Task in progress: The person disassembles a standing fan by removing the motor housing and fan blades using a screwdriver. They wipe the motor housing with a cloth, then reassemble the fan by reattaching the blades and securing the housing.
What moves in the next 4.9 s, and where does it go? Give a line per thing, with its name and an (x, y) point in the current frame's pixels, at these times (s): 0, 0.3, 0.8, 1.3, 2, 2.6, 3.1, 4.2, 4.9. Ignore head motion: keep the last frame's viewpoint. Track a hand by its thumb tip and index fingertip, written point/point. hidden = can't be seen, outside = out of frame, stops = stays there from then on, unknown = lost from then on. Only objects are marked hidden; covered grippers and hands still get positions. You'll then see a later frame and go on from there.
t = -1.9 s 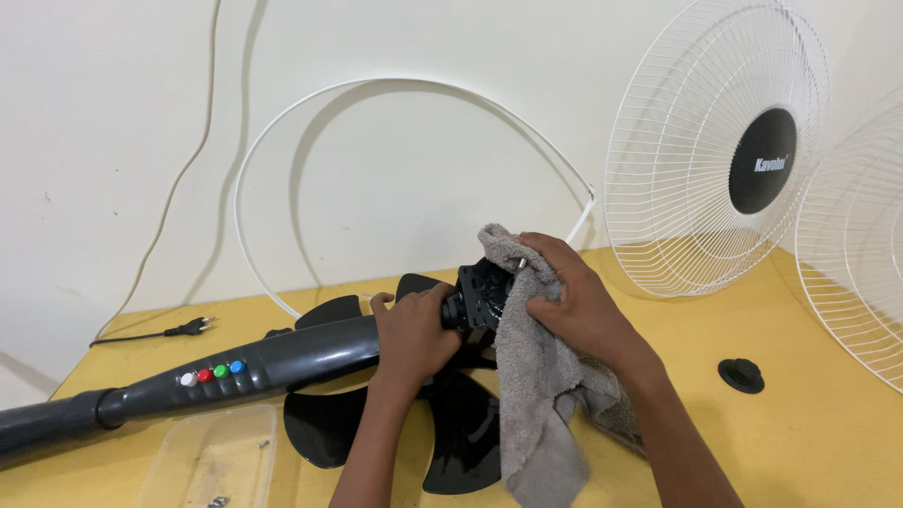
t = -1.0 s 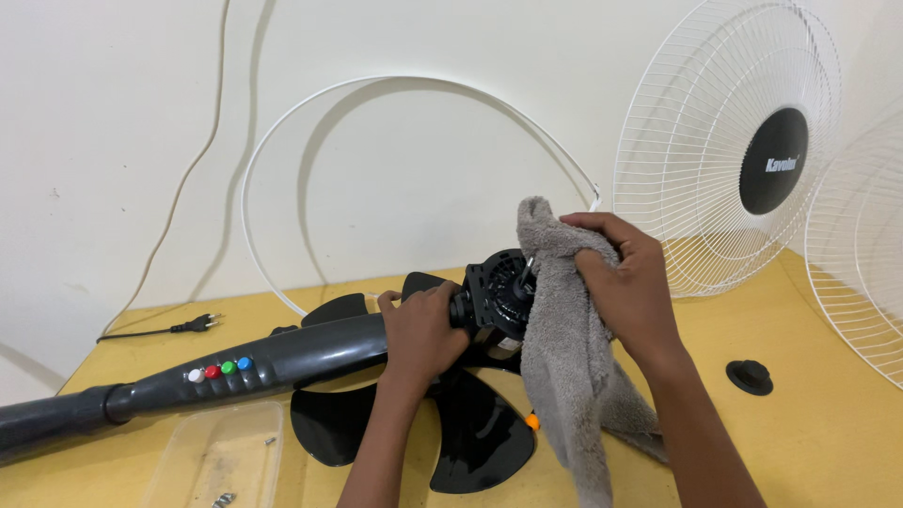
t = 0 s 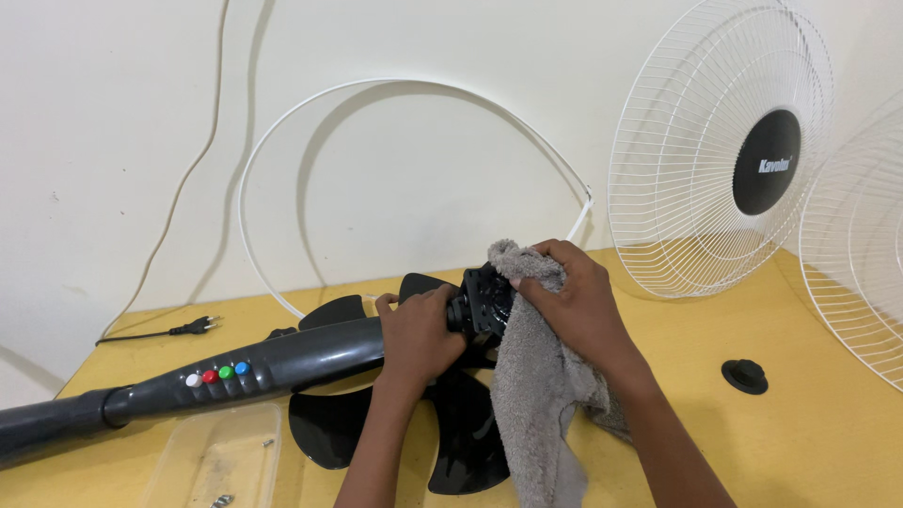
grey cloth: (540, 370) (550, 360) (562, 331) (564, 368) (579, 383) (542, 370) (583, 370) (579, 366) (570, 371)
right hand: (516, 279)/(526, 259) (536, 273)/(541, 235) (573, 241)/(574, 217) (570, 275)/(555, 248) (595, 319)/(558, 302) (519, 313)/(479, 278) (587, 283)/(571, 264) (597, 269)/(587, 244) (572, 257)/(551, 245)

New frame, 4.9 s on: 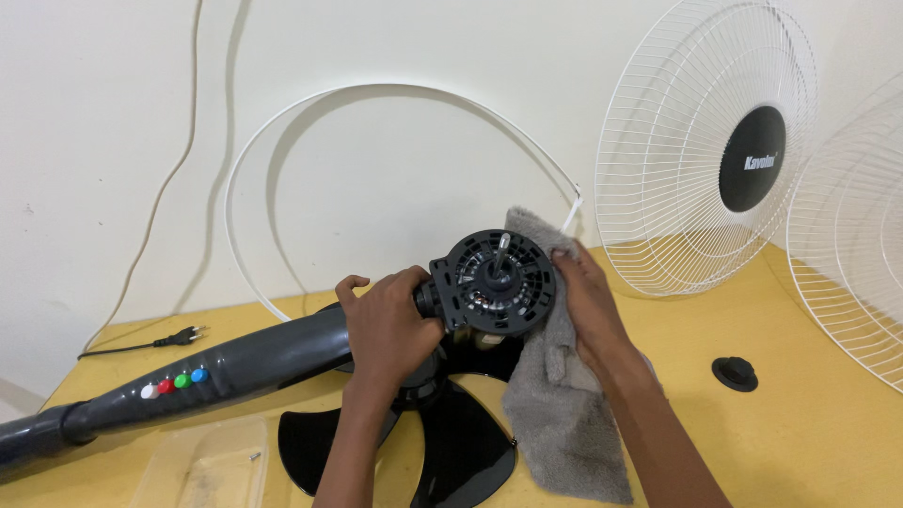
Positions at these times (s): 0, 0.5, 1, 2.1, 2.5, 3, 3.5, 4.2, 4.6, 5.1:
grey cloth: (562, 374) (560, 372) (565, 392) (552, 425) (569, 390) (577, 389) (601, 301) (569, 319) (559, 308) (576, 353)
black fan stand with motor: (282, 351) (286, 351) (282, 346) (284, 352) (283, 353) (282, 356) (289, 356) (298, 376) (294, 376) (295, 367)
left hand: (431, 318)/(425, 286) (436, 320)/(433, 288) (436, 313)/(427, 287) (432, 321)/(432, 286) (426, 321)/(432, 286) (429, 319)/(431, 284) (426, 324)/(435, 293) (431, 344)/(446, 321) (428, 346)/(447, 317) (429, 335)/(443, 313)
right hand: (563, 255)/(542, 242) (572, 249)/(547, 245) (570, 277)/(586, 287) (509, 394)/(510, 354) (501, 398)/(464, 363) (487, 387)/(454, 364) (668, 213)/(655, 183) (557, 258)/(534, 276) (524, 253)/(507, 258) (459, 285)/(469, 292)

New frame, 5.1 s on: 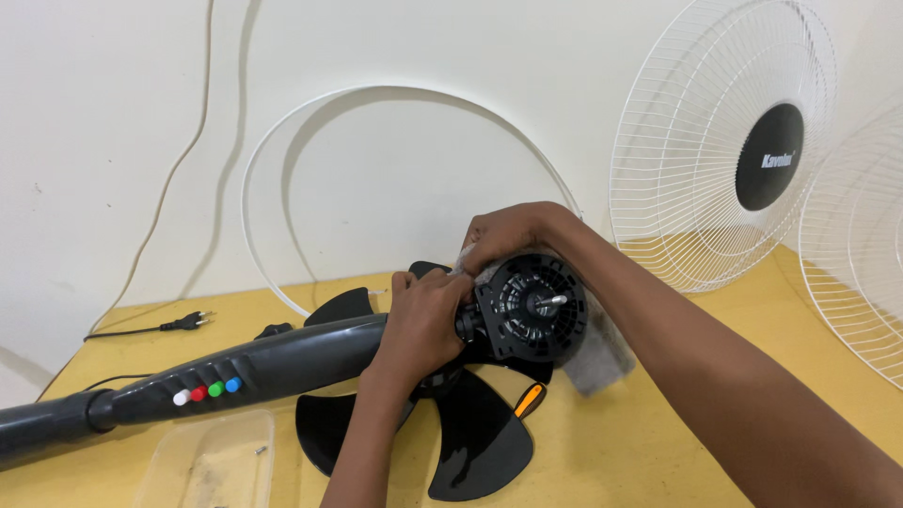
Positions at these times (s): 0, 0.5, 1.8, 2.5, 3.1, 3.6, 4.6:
grey cloth: (593, 346) (591, 335) (783, 336) (718, 459) stops
black fan stand with motor: (313, 356) (312, 354) (306, 338) (304, 345) (297, 342) stops
black fan blade: (426, 370) (426, 370) (426, 370) (426, 370) (435, 352) (445, 333) (492, 229)
white plastic rim ring: (413, 209) (413, 209) (413, 209) (413, 209) (413, 209) (360, 214) (479, 152)
left hand: (448, 326)/(463, 304) (448, 324)/(462, 301) (459, 313)/(458, 269) (459, 323)/(456, 281) (458, 314)/(453, 271) (451, 308)/(448, 263) (454, 319)/(447, 274)
right hand: (475, 275)/(484, 282) (482, 261)/(492, 271) (784, 215)/(781, 201) (565, 415)/(539, 380) (532, 379)/(521, 360) (527, 348)/(524, 326) (588, 251)/(582, 245)

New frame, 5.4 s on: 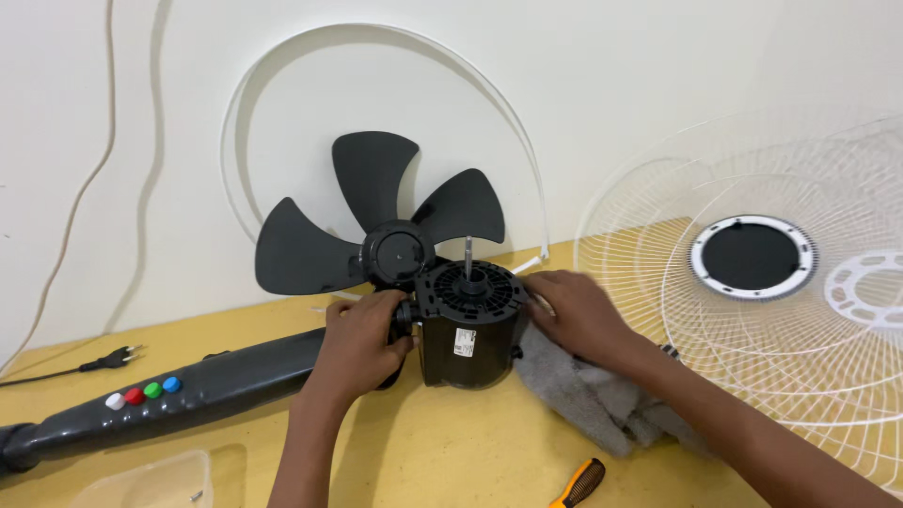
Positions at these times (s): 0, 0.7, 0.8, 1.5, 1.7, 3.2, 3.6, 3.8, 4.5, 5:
black fan stand with motor: (254, 374) (263, 375) (259, 373) (258, 369) (261, 370) (277, 364) (273, 366) (271, 368) (241, 392) (245, 388)
white plastic rim ring: (385, 167) (365, 178) stops
white wire grille with black logo disc: (751, 258) (688, 281) (656, 276) stops
orange and black screwdriver: (576, 488) (564, 484) (562, 483) (549, 479) (511, 464) (493, 479) stops
left hand: (412, 347)/(406, 300) (417, 337)/(405, 292) (417, 336)/(403, 292) (415, 337)/(405, 293) (417, 339)/(406, 294) (432, 337)/(419, 295) (432, 340)/(417, 297) (428, 341)/(414, 300) (412, 364)/(385, 337) (407, 357)/(391, 340)
right hand: (531, 307)/(525, 285) (585, 352)/(588, 308) (577, 423)/(563, 398) (524, 467)/(527, 468) (473, 450)/(478, 442) outside outside outside (532, 258)/(524, 261) (514, 278)/(510, 281)

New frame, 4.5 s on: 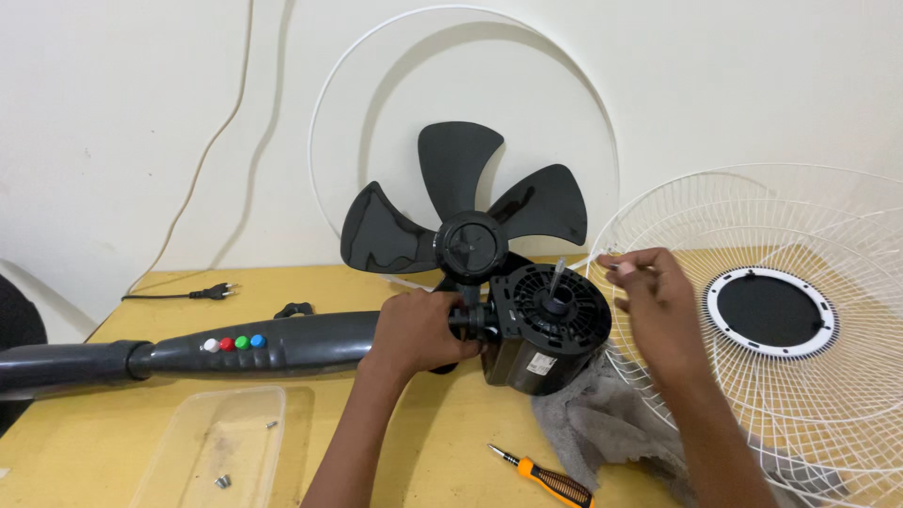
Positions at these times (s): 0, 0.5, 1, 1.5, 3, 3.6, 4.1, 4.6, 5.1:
left hand: (480, 348)/(456, 315) (475, 339)/(461, 320) (490, 366)/(468, 279) (495, 366)/(467, 289) (475, 347)/(478, 298) (476, 347)/(481, 298) (493, 363)/(480, 293) stops
right hand: (626, 265)/(615, 266) (600, 282)/(594, 284) (603, 291)/(604, 284) (609, 285)/(606, 282) (631, 272)/(619, 269) (633, 271)/(626, 268) (629, 278)/(622, 275) (637, 288)/(629, 286) (640, 282)/(634, 281)

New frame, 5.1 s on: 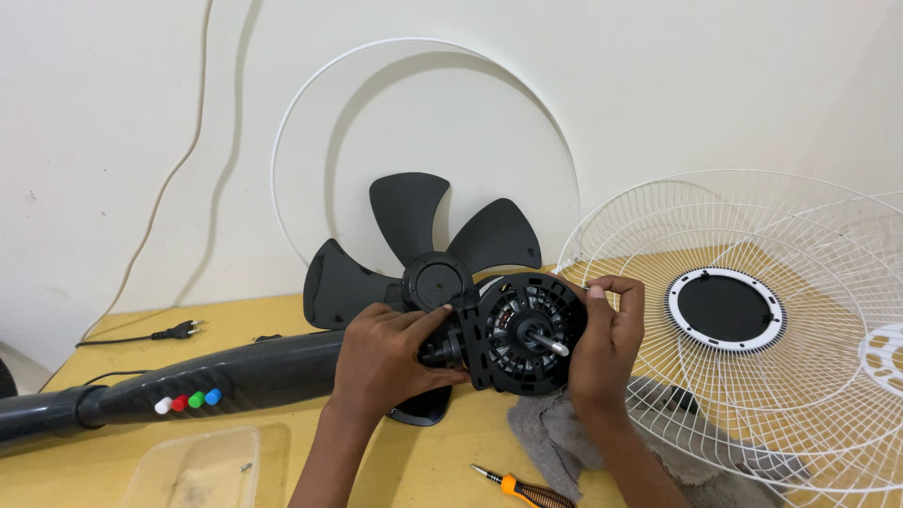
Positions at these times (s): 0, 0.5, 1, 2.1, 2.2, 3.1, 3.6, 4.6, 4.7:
orange and black screwdriver: (523, 490) (523, 490) (523, 490) (523, 490) (523, 490) (523, 490) (505, 483) (588, 293) (586, 293)
small metal screw: hidden (581, 274) (526, 304) (532, 292) (532, 293) hidden hidden hidden hidden
right hand: (598, 287)/(593, 286) (586, 275)/(580, 273) (529, 313)/(525, 303) (534, 296)/(541, 276) (527, 302)/(539, 275) (599, 267)/(590, 269) (531, 489)/(520, 460) (566, 291)/(582, 283) (567, 292)/(582, 289)

